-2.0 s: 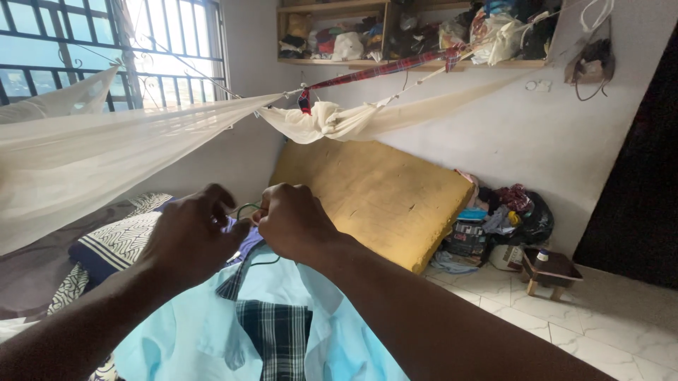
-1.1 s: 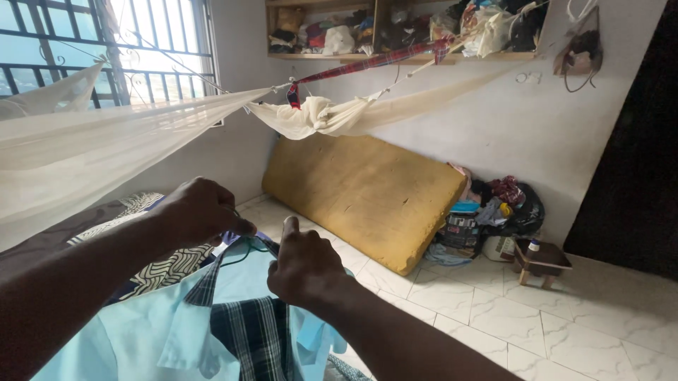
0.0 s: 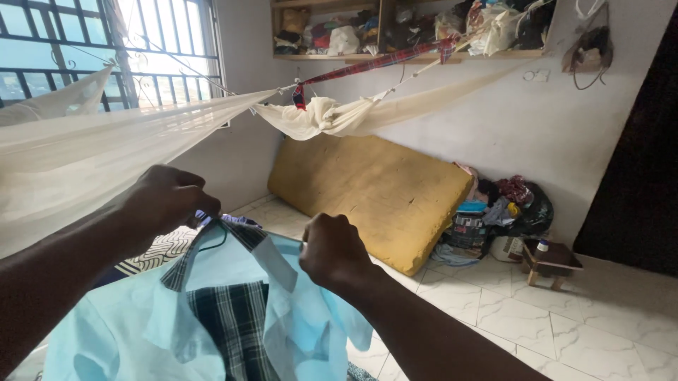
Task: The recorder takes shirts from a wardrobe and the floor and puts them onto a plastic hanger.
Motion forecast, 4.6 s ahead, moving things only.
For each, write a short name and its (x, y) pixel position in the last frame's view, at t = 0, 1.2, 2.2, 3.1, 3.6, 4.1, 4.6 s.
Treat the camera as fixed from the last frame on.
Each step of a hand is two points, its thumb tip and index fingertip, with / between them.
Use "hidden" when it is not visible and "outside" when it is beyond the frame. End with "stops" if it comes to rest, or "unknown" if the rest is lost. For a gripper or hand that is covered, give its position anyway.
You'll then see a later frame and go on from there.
light blue shirt with plaid trim on a green hanger: (217, 307) (253, 328) (280, 319) (302, 318) (287, 323) (286, 320) (295, 316)
left hand: (214, 206)/(205, 216) (239, 228)/(244, 233) (221, 264)/(221, 270) (277, 266)/(249, 267) (264, 239)/(248, 256) (264, 228)/(249, 225) (291, 217)/(291, 225)
right hand: (307, 246)/(313, 251) (236, 233)/(245, 232) (290, 197)/(293, 207) (273, 201)/(275, 208) (274, 208)/(282, 214) (274, 217)/(279, 219) (296, 219)/(300, 225)

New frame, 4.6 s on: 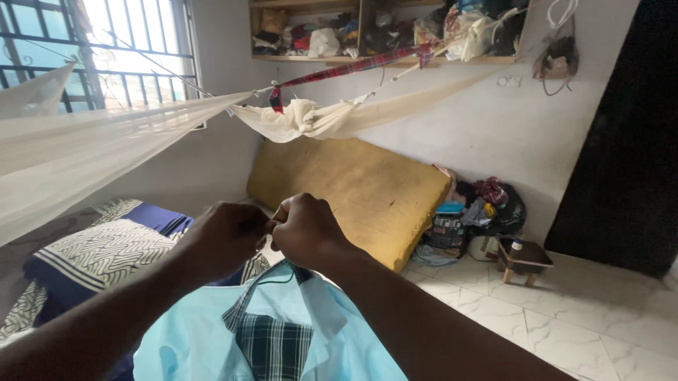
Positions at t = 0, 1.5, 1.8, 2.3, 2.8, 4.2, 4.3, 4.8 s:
light blue shirt with plaid trim on a green hanger: (270, 333) (401, 254) (409, 246) (416, 215) (427, 210) (513, 219) (518, 217) (535, 198)
left hand: (265, 227)/(266, 235) (415, 174)/(406, 182) (426, 171)/(413, 180) (440, 150)/(428, 160) (445, 148)/(434, 157) (527, 169)/(522, 171) (532, 169)/(530, 169) (547, 164)/(552, 160)
right hand: (271, 229)/(276, 235) (443, 214)/(454, 199) (449, 212)/(455, 205) (446, 172)/(458, 183) (481, 199)/(474, 201) (530, 188)/(529, 186) (536, 187)/(534, 185) (552, 175)/(549, 174)

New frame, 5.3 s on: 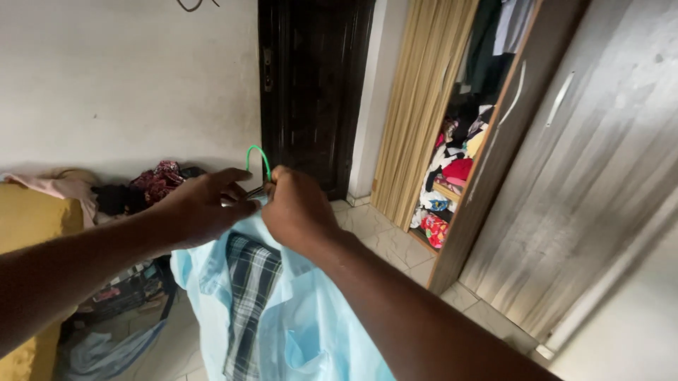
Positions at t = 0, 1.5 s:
light blue shirt with plaid trim on a green hanger: (270, 296) (334, 138)
left hand: (255, 207)/(250, 182) (331, 111)/(339, 109)
right hand: (276, 198)/(270, 192) (346, 89)/(351, 94)

